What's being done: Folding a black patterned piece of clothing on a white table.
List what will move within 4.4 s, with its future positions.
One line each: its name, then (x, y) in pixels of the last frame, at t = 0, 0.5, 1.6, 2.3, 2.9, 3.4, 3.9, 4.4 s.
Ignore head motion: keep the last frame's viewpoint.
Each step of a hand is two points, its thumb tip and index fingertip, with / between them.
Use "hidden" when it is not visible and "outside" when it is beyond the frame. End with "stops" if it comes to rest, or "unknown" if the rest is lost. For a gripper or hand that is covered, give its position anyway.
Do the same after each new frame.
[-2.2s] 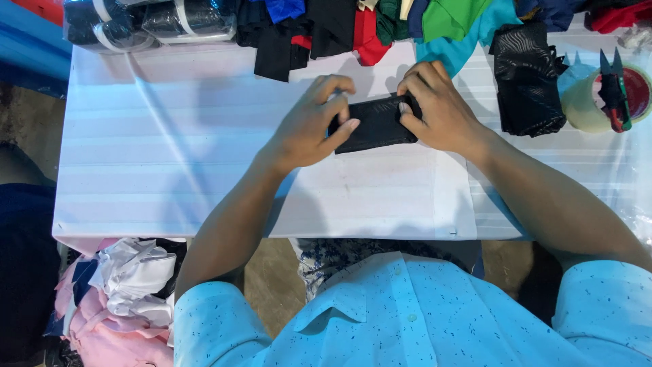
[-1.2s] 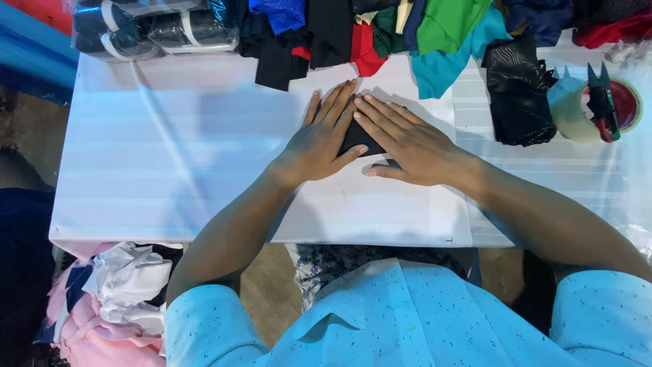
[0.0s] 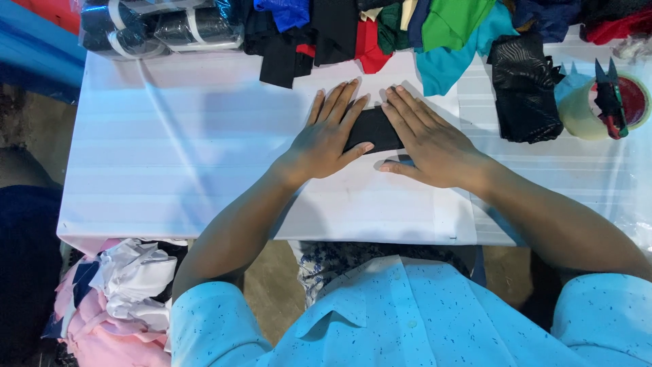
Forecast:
small folded black patterned garment: (375, 129) (378, 128) (379, 115) (376, 120) (389, 111) (393, 141) (372, 126) (384, 128)
left hand: (373, 144)/(368, 97) (373, 144)/(367, 101) (353, 121)/(353, 106) (346, 122)/(342, 101) (358, 135)/(348, 114) (383, 142)/(381, 109) (350, 107)/(352, 98) (350, 103)/(355, 99)
right hand: (380, 168)/(384, 107) (402, 114)/(403, 98) (406, 116)/(406, 91) (408, 127)/(405, 101) (422, 101)/(436, 70) (410, 112)/(427, 85) (387, 135)/(384, 96) (401, 112)/(400, 87)

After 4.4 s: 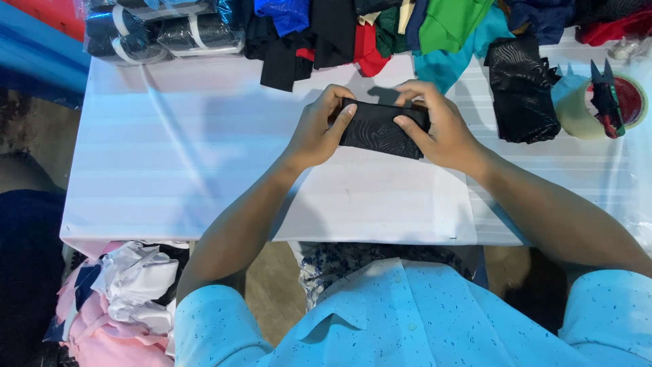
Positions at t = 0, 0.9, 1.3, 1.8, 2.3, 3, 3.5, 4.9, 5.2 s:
small folded black patterned garment: (382, 129) (382, 125) (382, 120) (382, 119) (381, 119) (381, 117) (382, 110) (382, 122) (385, 120)
left hand: (349, 106)/(353, 102) (368, 140)/(365, 118) (359, 144)/(351, 136) (352, 141)/(353, 134) (346, 141)/(345, 135) (344, 143)/(346, 128) (352, 143)/(355, 111) (336, 106)/(342, 111) (370, 135)/(375, 90)
right hand: (399, 115)/(398, 90) (392, 130)/(397, 104) (394, 139)/(406, 128) (404, 128)/(413, 112) (403, 132)/(411, 112) (403, 144)/(412, 112) (405, 121)/(405, 108) (414, 101)/(411, 92) (405, 121)/(400, 88)

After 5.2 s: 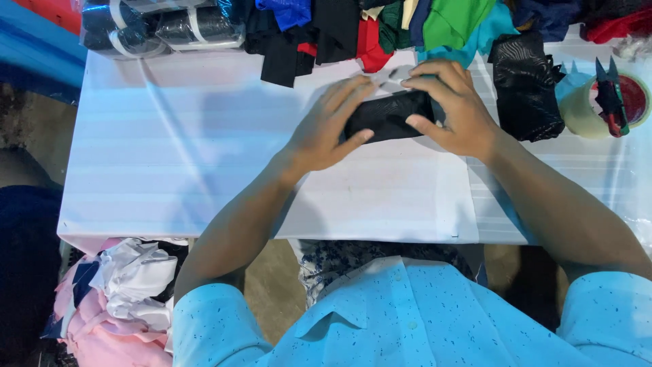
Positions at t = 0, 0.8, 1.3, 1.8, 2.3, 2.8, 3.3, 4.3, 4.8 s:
small folded black patterned garment: (388, 116) (390, 124) (372, 121) (347, 125) (342, 146) (282, 115) (266, 110) stops
black patterned shorts: (527, 88) (527, 88) (527, 88) (527, 88) (527, 88) (527, 88) (527, 88) (526, 87) (459, 64)
left hand: (373, 131)/(378, 86) (405, 158)/(413, 107) (364, 157)/(377, 107) (323, 136)/(311, 114) (323, 156)/(314, 129) (272, 148)/(277, 125) (260, 140)/(257, 125) (496, 67)/(499, 26) (467, 34)/(449, 34)
right hand: (409, 118)/(403, 84) (420, 107)/(402, 76) (393, 137)/(401, 76) (392, 126)/(391, 93) (343, 131)/(343, 111) (265, 86)/(260, 67) (270, 99)/(247, 77) (516, 60)/(528, 23) (478, 60)/(467, 13)

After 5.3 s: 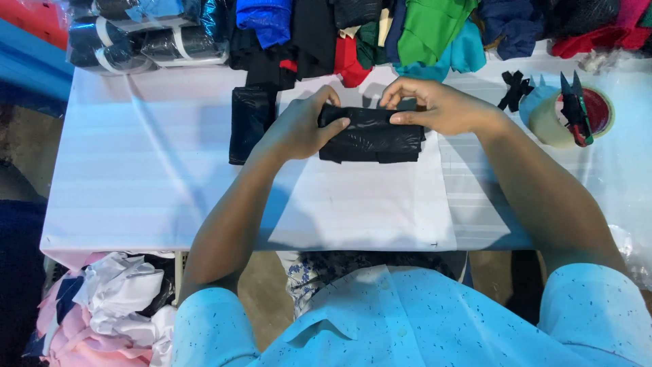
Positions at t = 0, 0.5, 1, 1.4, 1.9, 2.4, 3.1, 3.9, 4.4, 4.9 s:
black patterned shorts: (372, 135) (360, 140) (357, 118) (352, 126) (362, 139) (363, 139) (348, 132) (341, 134) (367, 127) (383, 128)
left hand: (345, 121)/(338, 110) (326, 167)/(322, 139) (321, 96)/(307, 73) (325, 114)/(317, 94) (357, 138)/(375, 99) (354, 132)/(371, 107) (295, 106)/(316, 93) (308, 96)/(310, 88) (319, 103)/(320, 93) (349, 108)/(336, 96)
right hand: (389, 122)/(383, 103) (396, 154)/(384, 134) (403, 70)/(406, 57) (378, 129)/(387, 128) (345, 172)/(368, 106) (352, 169)/(374, 103) (354, 168)/(372, 103) (386, 117)/(398, 100) (428, 82)/(436, 76) (435, 83)/(436, 69)

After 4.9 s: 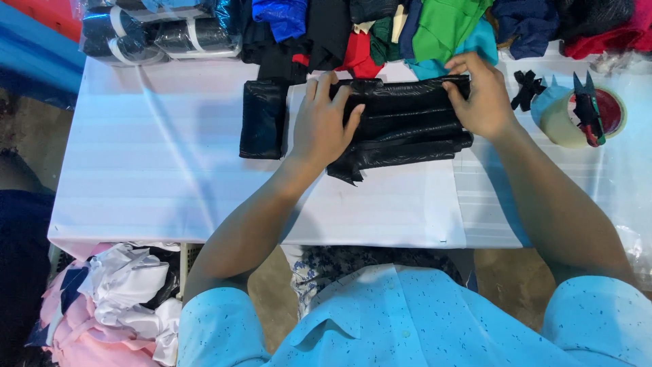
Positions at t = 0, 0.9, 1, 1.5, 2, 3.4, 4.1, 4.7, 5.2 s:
black patterned shorts: (395, 124) (393, 120) (393, 119) (393, 116) (387, 117) (385, 119) (389, 185) stops
left hand: (361, 104)/(348, 92) (321, 74)/(315, 99) (328, 83)/(322, 93) (312, 86)/(318, 68) (344, 128)/(332, 129) (337, 169)/(350, 157) (313, 156)/(309, 124) (285, 142)/(287, 108) (340, 158)/(343, 143)
right hand: (447, 82)/(448, 68) (454, 74)/(449, 66) (454, 73)/(451, 67) (454, 69)/(451, 63) (405, 154)/(408, 137) (440, 171)/(433, 167) (432, 220)/(424, 204) (428, 172)/(428, 158) (444, 170)/(446, 157)

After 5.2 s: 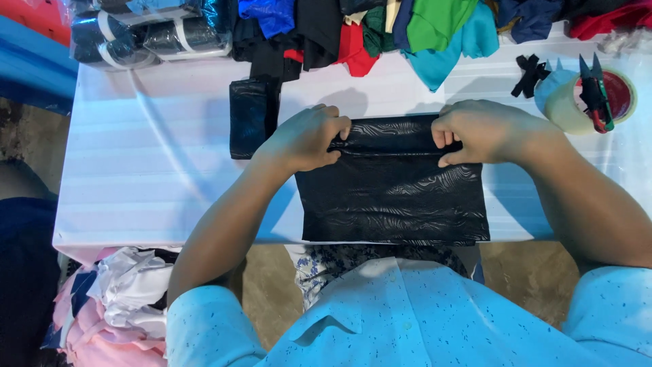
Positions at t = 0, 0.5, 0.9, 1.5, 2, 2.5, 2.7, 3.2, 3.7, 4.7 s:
black patterned shorts: (392, 180) (391, 173) (387, 160) (387, 155) (387, 155) (389, 157) (386, 128) (399, 97) (389, 160) (386, 166)
left hand: (338, 155)/(340, 140) (340, 119)/(346, 122) (328, 90)/(333, 85) (291, 80)/(305, 78) (309, 93)/(306, 70) (312, 80)/(310, 80) (300, 45)/(295, 47) (295, 145)/(295, 146) (310, 227)/(317, 228) (288, 223)/(295, 218)
right hand: (445, 163)/(446, 149) (447, 112)/(450, 107) (454, 72)/(449, 64) (427, 94)/(422, 90) (439, 82)/(432, 68) (458, 74)/(459, 69) (482, 39)/(488, 34) (549, 104)/(543, 98) (446, 211)/(444, 208) (450, 135)/(462, 113)

